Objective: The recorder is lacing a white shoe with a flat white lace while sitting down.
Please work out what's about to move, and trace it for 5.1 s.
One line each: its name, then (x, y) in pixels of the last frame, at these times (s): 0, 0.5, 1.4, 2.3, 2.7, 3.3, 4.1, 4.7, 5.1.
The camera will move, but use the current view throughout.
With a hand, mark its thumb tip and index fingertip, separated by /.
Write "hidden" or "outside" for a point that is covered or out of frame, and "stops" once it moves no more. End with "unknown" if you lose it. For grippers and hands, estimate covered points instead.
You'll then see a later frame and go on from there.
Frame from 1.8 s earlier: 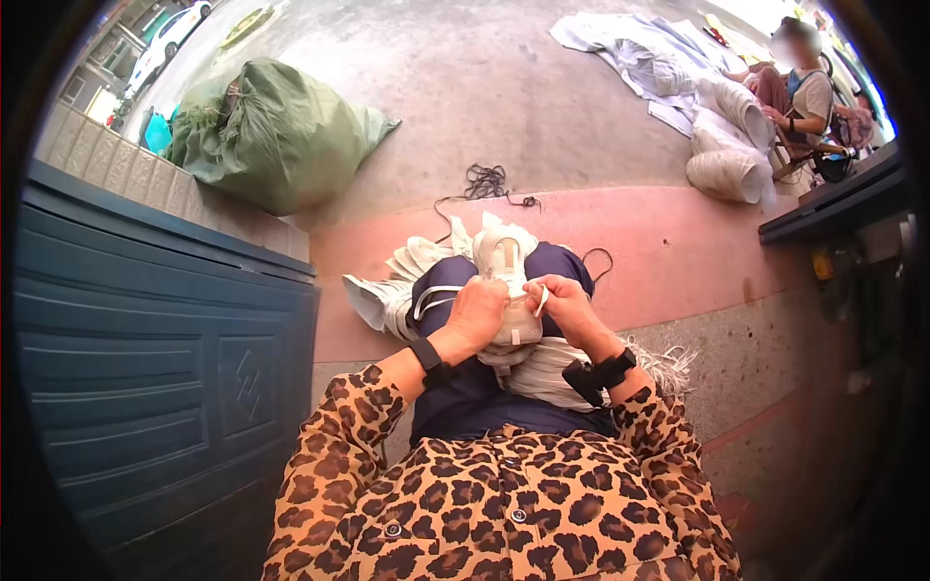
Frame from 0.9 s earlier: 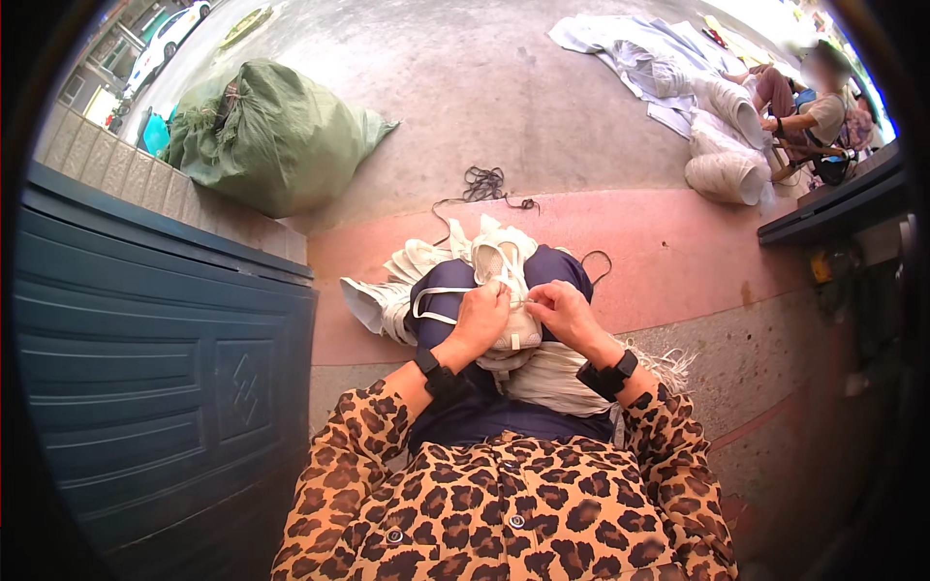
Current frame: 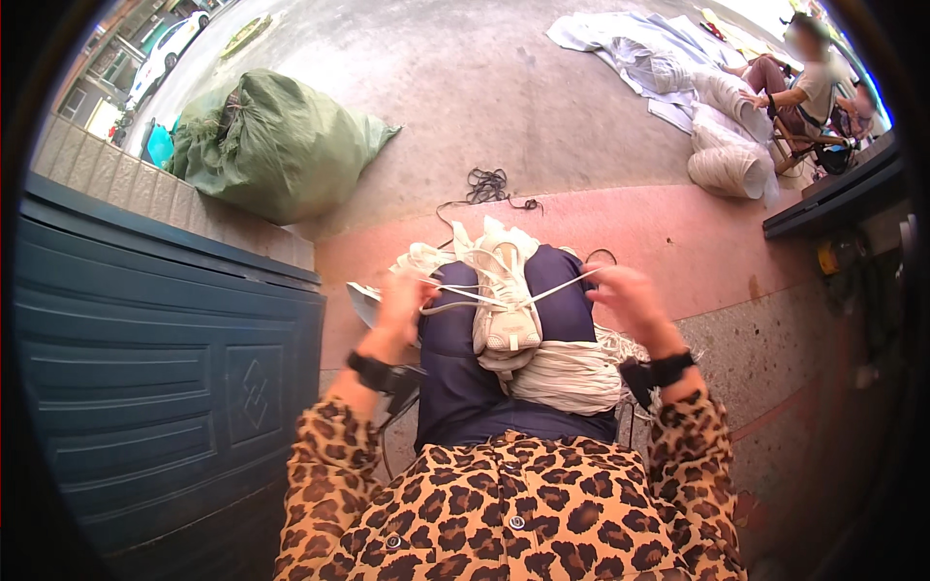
flat white shoelace: (507, 301) (513, 305) (514, 300) (513, 303) (512, 305) (512, 302) (513, 302) (541, 310) (555, 300)
left hand: (420, 274)/(426, 277) (305, 249)/(310, 249) (503, 313)/(500, 301) (424, 264)/(426, 272) (249, 197)/(256, 195) (481, 316)/(476, 317) (492, 316)/(485, 307) (552, 291)/(552, 270) (545, 299)/(552, 274)
right hand: (607, 273)/(594, 275) (745, 299)/(744, 312) (544, 307)/(550, 307) (618, 279)/(618, 282) (551, 324)/(548, 322) (550, 315)/(549, 315) (547, 310)/(550, 309) (546, 316)/(547, 311) (546, 318)/(546, 317)

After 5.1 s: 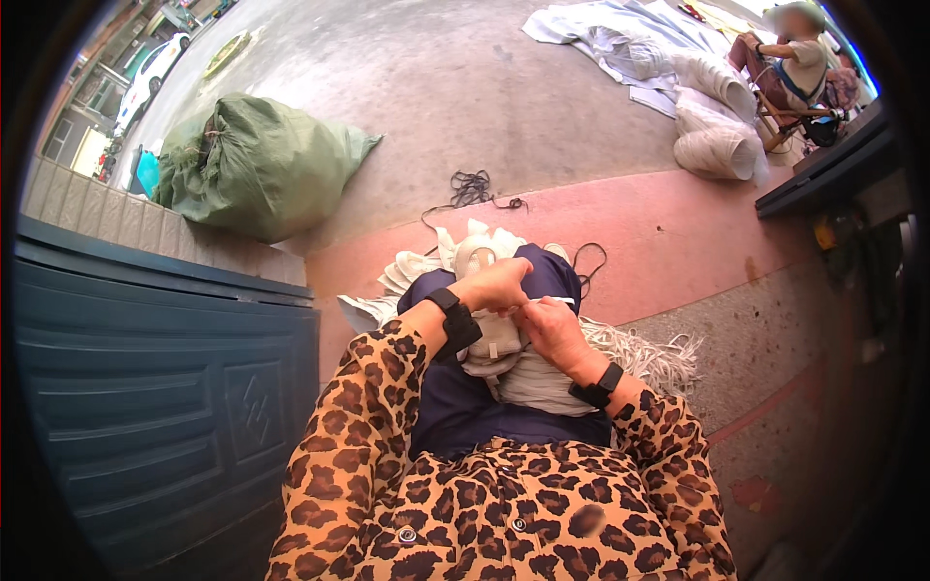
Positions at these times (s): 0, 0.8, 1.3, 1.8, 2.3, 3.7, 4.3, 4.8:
flat white shoelace: (532, 302) (508, 313) (478, 309) (479, 306) (482, 338) (489, 313) (486, 307) (486, 306)
left hand: (521, 302)/(528, 275) (517, 278)/(510, 262) (458, 311)/(462, 286) (464, 303)/(465, 283) (519, 338)/(531, 325) (389, 278)/(395, 282) (447, 333)/(450, 335) (461, 326)/(455, 327)
right hand: (524, 322)/(524, 320) (781, 175)/(791, 155) (487, 330)/(491, 326) (485, 328)/(491, 328) (723, 91)/(710, 161) (539, 329)/(541, 330) (530, 320)/(525, 314) (525, 321)/(517, 315)

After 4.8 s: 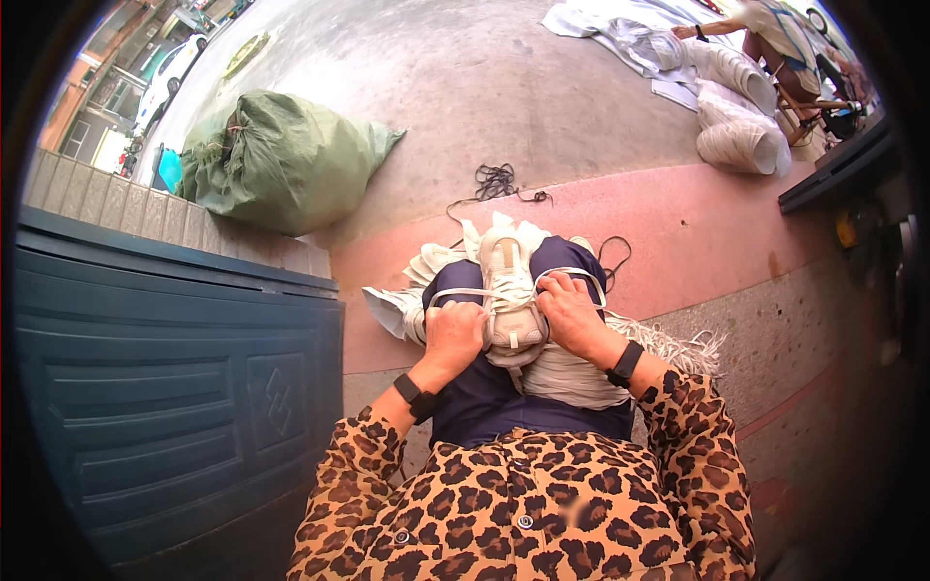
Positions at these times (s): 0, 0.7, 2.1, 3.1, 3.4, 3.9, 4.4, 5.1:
left hand: (486, 316)/(480, 317) (495, 322)/(489, 315) (503, 300)/(503, 297) (455, 308)/(451, 302) (548, 308)/(553, 294) (319, 241)/(329, 248) (483, 328)/(485, 333) (483, 326)/(478, 329)
right hand: (550, 312)/(542, 306) (548, 314)/(555, 313) (533, 348)/(538, 342) (545, 266)/(560, 284) (605, 140)/(627, 202) (675, 219)/(667, 223) (563, 321)/(559, 321) (552, 319)/(554, 314)

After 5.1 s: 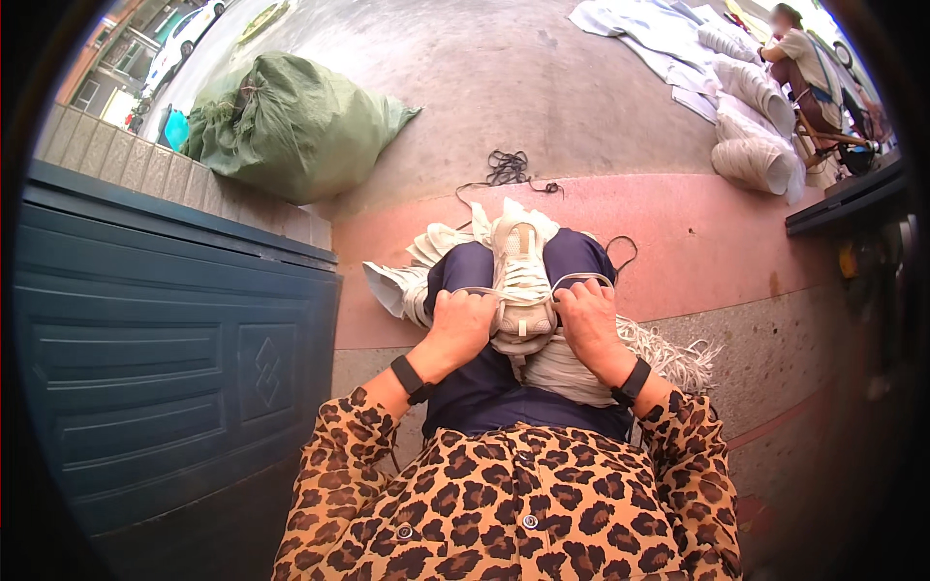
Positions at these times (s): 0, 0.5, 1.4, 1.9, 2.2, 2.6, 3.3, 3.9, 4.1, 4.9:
flat white shoelace: (522, 288) (521, 286) (527, 278) (555, 301) (561, 300) (578, 282) stops
white shoe upper: hidden hidden hidden (446, 285) (442, 287) (385, 265) (469, 279) (429, 273) (407, 295) (498, 296)
left hand: (489, 312)/(483, 314) (499, 316)/(486, 313) (524, 253)/(519, 249) (442, 300)/(437, 291) (416, 287)/(415, 289) (367, 295)/(361, 297) (432, 298)/(445, 281) (376, 237)/(381, 246) (373, 222)/(379, 226) (422, 317)/(423, 315)
right hand: (560, 310)/(562, 306) (559, 310)/(566, 310) (537, 256)/(538, 247) (611, 289)/(611, 283) (612, 278)/(613, 277) (436, 339)/(430, 300) (494, 299)/(479, 285) (454, 262)/(440, 266) (402, 314)/(401, 308) (533, 327)/(514, 304)

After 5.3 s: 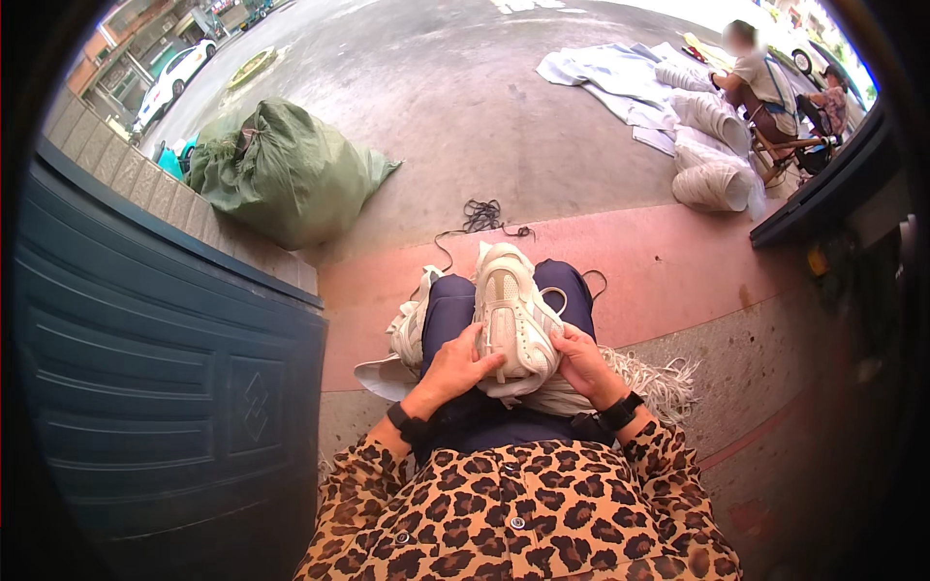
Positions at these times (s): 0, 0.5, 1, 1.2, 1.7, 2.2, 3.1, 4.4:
white shoe upper: (513, 322) (505, 318) (511, 323) (512, 314) (512, 309) (510, 310) (505, 300) (503, 302)
left hand: (503, 355)/(481, 328) (498, 365)/(482, 338) (506, 368)/(488, 337) (501, 352)/(487, 322) (501, 351)/(491, 325) (493, 340)/(487, 324) (490, 343)/(484, 323) (539, 390)/(540, 383)
right hand: (551, 331)/(536, 324) (519, 348)/(534, 310) (473, 293)/(474, 294) (485, 253)/(487, 252) (537, 240)/(541, 248) (536, 338)/(544, 319) (530, 343)/(528, 318) (572, 386)/(572, 379)

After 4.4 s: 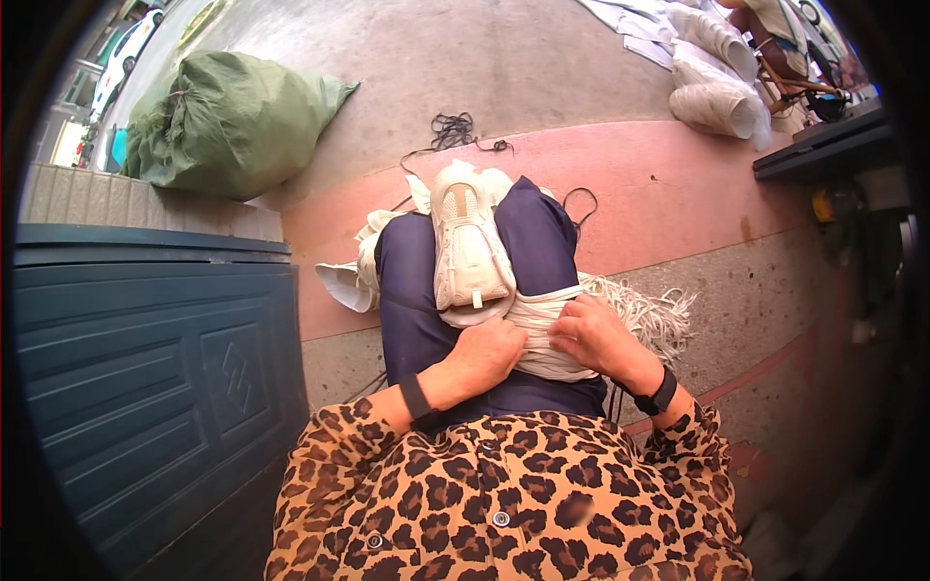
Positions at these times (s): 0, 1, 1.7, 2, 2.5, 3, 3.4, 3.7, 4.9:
flat white shoelace: (539, 328) (500, 245) (474, 229) (472, 228) (467, 228) (466, 227) (467, 227) (472, 224) (570, 221)
left hand: (519, 347)/(519, 339) (470, 243)/(472, 250) (463, 256)/(453, 237) (464, 256)/(453, 237) (464, 257)/(453, 238) (462, 257)/(452, 238) (462, 238)/(455, 230) (463, 230)/(451, 229) (45, 380)/(45, 373)
right hand: (558, 344)/(557, 335) (535, 242)/(530, 216) (489, 227)/(494, 227) (484, 231)/(494, 229) (484, 226)/(486, 228) (479, 222)/(472, 206) (482, 224)/(475, 190) (490, 229)/(476, 194) (892, 308)/(897, 286)

